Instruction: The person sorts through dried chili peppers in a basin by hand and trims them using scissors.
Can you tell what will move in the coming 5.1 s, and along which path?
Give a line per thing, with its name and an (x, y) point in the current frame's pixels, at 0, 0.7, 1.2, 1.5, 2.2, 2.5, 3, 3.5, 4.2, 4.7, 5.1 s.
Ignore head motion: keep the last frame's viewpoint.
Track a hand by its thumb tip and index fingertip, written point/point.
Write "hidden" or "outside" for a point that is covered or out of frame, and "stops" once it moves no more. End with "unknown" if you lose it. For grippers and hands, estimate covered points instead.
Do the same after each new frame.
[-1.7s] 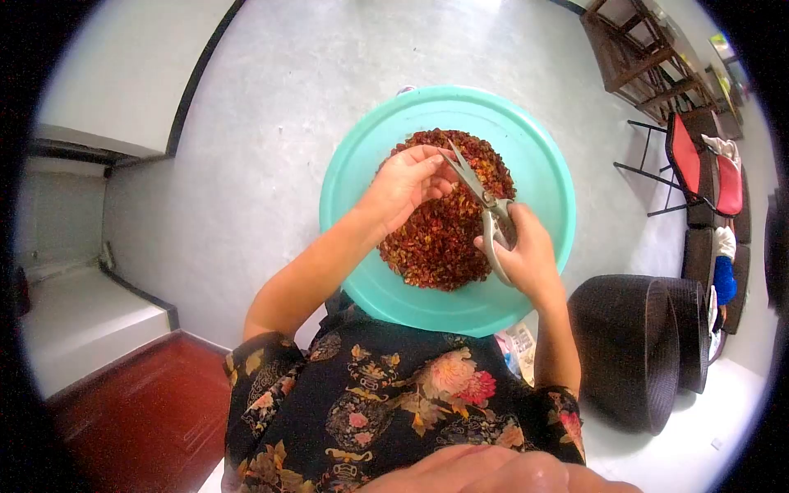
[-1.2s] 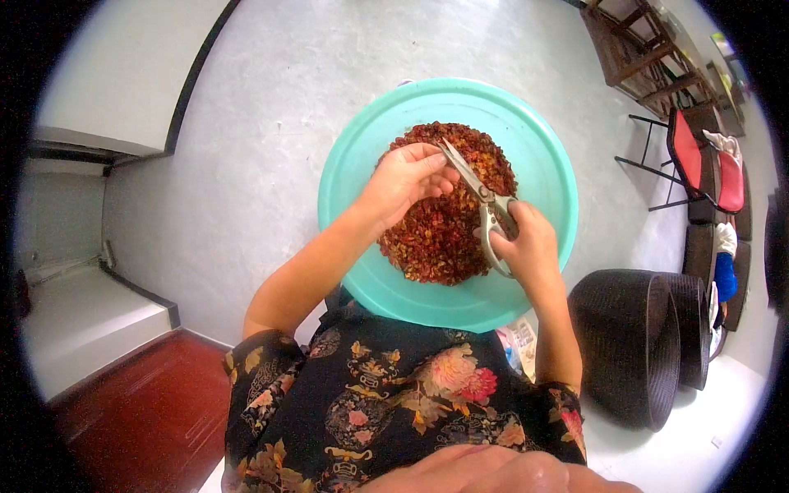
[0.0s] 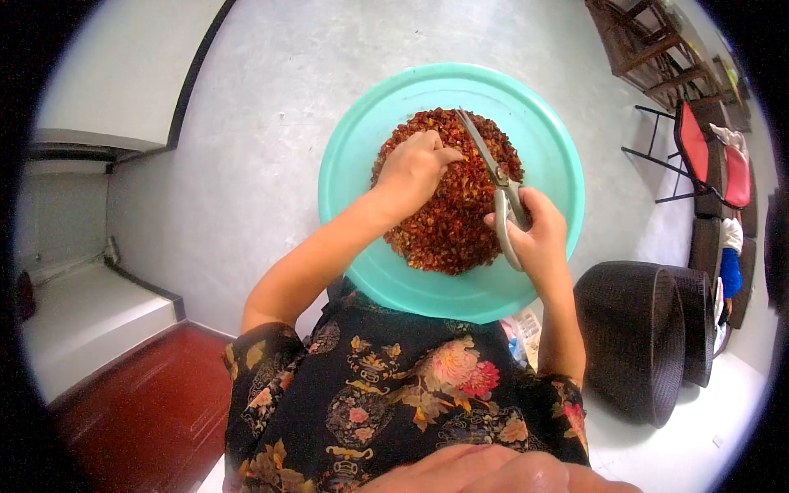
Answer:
grey-handled metal scissors: (501, 179) (502, 177) (491, 183) (489, 183) (517, 164) (517, 164) (515, 180) (497, 188) (493, 188) stops
pinch of dried chili pieces: hidden hidden hidden hidden hidden hidden (472, 159) (460, 143) (456, 150) (442, 146) (445, 143)
left hand: (443, 167)/(453, 160) (455, 161)/(453, 152) (455, 150)/(461, 146) (451, 149)/(456, 148) (487, 254)/(506, 240) (468, 261)/(477, 252) (473, 168)/(478, 160) (460, 150)/(468, 147) (454, 155)/(460, 153) (448, 159)/(453, 156) (447, 151)/(448, 155)
right hand: (491, 216)/(517, 208) (489, 215)/(515, 206) (483, 223)/(511, 204) (487, 222)/(511, 212) (505, 199)/(510, 196) (501, 202)/(508, 196) (499, 213)/(514, 207) (487, 229)/(513, 204) (483, 227)/(511, 213) (497, 228)/(512, 216) (494, 223)/(510, 220)

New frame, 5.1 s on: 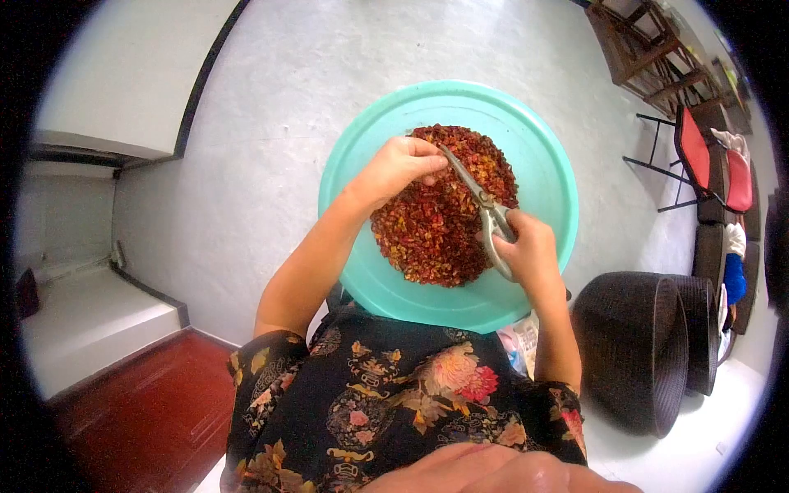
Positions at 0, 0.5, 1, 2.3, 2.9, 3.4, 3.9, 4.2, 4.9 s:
grey-handled metal scissors: (486, 201) (499, 203) (487, 197) (487, 195) (488, 196) (503, 193) (535, 179) (544, 181) (559, 197)
left hand: (445, 164)/(447, 169) (441, 152)/(454, 141) (441, 154)/(451, 147) (433, 147)/(442, 148) (409, 118)/(462, 141) (429, 132)/(457, 142) (468, 186)/(482, 163) (476, 207)/(487, 179) (438, 197)/(450, 163)
right hand: (491, 233)/(507, 230) (486, 230)/(510, 231) (491, 234)/(511, 215) (495, 235)/(513, 221) (488, 230)/(515, 210) (497, 228)/(512, 214) (514, 218)/(517, 203) (521, 210)/(527, 201) (531, 220)/(536, 211)

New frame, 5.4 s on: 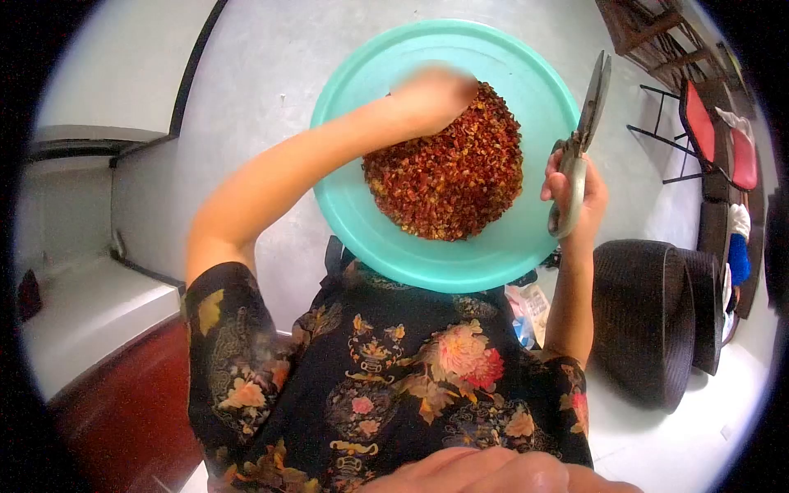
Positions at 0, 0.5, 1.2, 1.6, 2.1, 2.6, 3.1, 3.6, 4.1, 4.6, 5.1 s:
grey-handled metal scissors: (576, 147) (578, 147) (571, 143) (567, 145) (566, 145) (563, 150) (559, 150) (533, 151) (515, 159) (505, 166) (504, 169)
left hand: (459, 107)/(464, 88) (473, 119)/(475, 92) (501, 140)/(501, 126) (473, 178)/(476, 176) (458, 84)/(462, 80) (507, 120)/(514, 111) (514, 209)/(514, 206) (423, 94)/(454, 97) (437, 105)/(455, 99) (447, 117)/(446, 118) (442, 123)/(448, 115)
right hand: (542, 173)/(550, 161) (545, 172)/(553, 162) (535, 174)/(547, 162) (537, 173)/(549, 162) (533, 174)/(545, 161) (530, 180)/(543, 168) (529, 179)/(542, 168) (514, 184)/(530, 169) (508, 198)/(530, 173) (499, 209)/(526, 172) (513, 209)/(526, 188)

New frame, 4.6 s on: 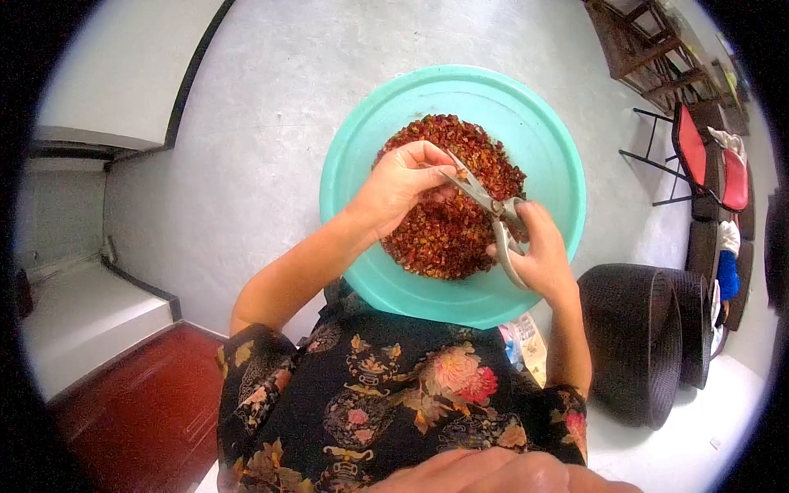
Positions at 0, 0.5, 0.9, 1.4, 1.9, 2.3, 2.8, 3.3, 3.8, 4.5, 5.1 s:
left hand: (448, 166)/(447, 167) (443, 170)/(448, 163) (441, 165)/(446, 162) (446, 171)/(449, 164) (449, 174)/(451, 172) (431, 151)/(454, 151) (443, 170)/(452, 165) (440, 170)/(449, 168) (431, 170)/(448, 156) (439, 165)/(452, 158) (446, 178)/(457, 174)
right hand: (490, 247)/(516, 214) (502, 246)/(516, 227) (506, 243)/(517, 229) (485, 247)/(509, 224) (489, 245)/(513, 230) (494, 234)/(514, 227) (488, 244)/(518, 221) (500, 245)/(515, 226) (494, 232)/(520, 226) (485, 248)/(514, 216) (498, 245)/(515, 226)

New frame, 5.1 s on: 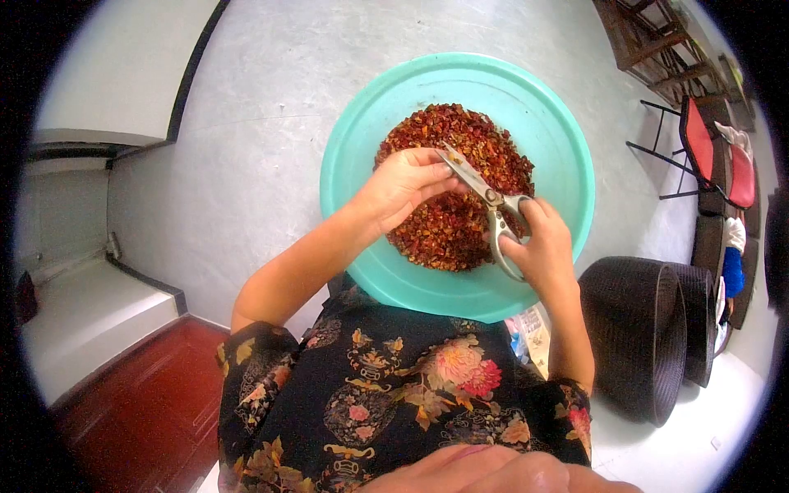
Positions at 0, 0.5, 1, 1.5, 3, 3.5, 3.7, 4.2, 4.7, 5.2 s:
grey-handled metal scissors: (492, 197) (493, 198) (494, 196) (498, 192) (491, 194) (538, 183) (551, 184) (524, 189) (492, 195) (500, 190)
left hand: (450, 167)/(461, 162) (443, 158)/(455, 158) (447, 163)/(458, 159) (444, 160)/(455, 158) (403, 114)/(457, 136) (424, 126)/(443, 116) (440, 168)/(446, 164) (442, 195)/(445, 185) (442, 158)/(453, 158) (442, 165)/(448, 155)
right hand: (504, 237)/(521, 217) (506, 237)/(522, 221) (500, 233)/(520, 213) (503, 232)/(521, 216) (503, 233)/(522, 207) (520, 218)/(528, 208) (525, 219)/(533, 208) (508, 225)/(524, 212) (495, 236)/(520, 209) (508, 229)/(523, 214)

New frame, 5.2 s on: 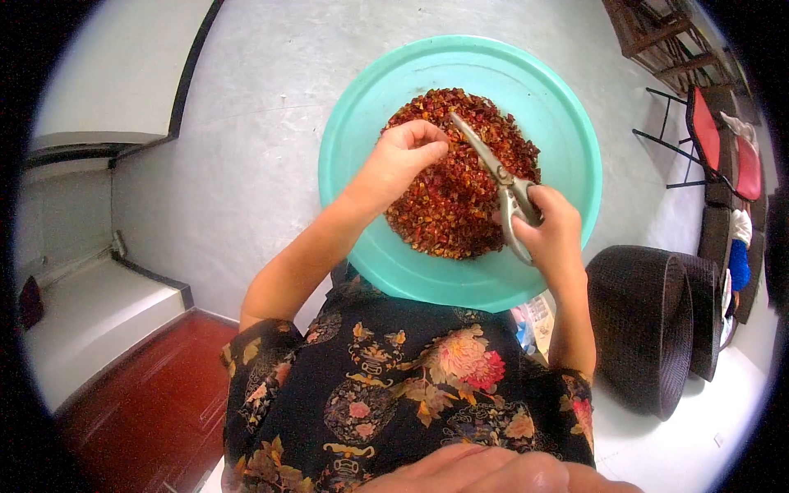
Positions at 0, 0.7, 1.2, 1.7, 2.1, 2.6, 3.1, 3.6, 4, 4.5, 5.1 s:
grey-handled metal scissors: (504, 177) (531, 170) (531, 163) (511, 162) (506, 166) (504, 163) (510, 157) (513, 157) (504, 163) (512, 152) (538, 145)
left hand: (443, 152)/(449, 142) (435, 159)/(446, 149) (452, 137)/(454, 131) (465, 113)/(475, 111) (466, 121)/(473, 123) (458, 127)/(459, 128) (445, 142)/(450, 129) (453, 111)/(457, 115) (466, 126)/(475, 126) (448, 134)/(460, 124) (475, 128)/(480, 123)
right hand: (512, 217)/(528, 202) (512, 206)/(530, 197) (509, 200)/(526, 190) (503, 199)/(529, 181) (497, 204)/(525, 192) (501, 195)/(521, 196) (503, 194)/(521, 192) (499, 196)/(526, 186) (489, 206)/(523, 192) (512, 191)/(529, 184) (518, 179)/(530, 173)

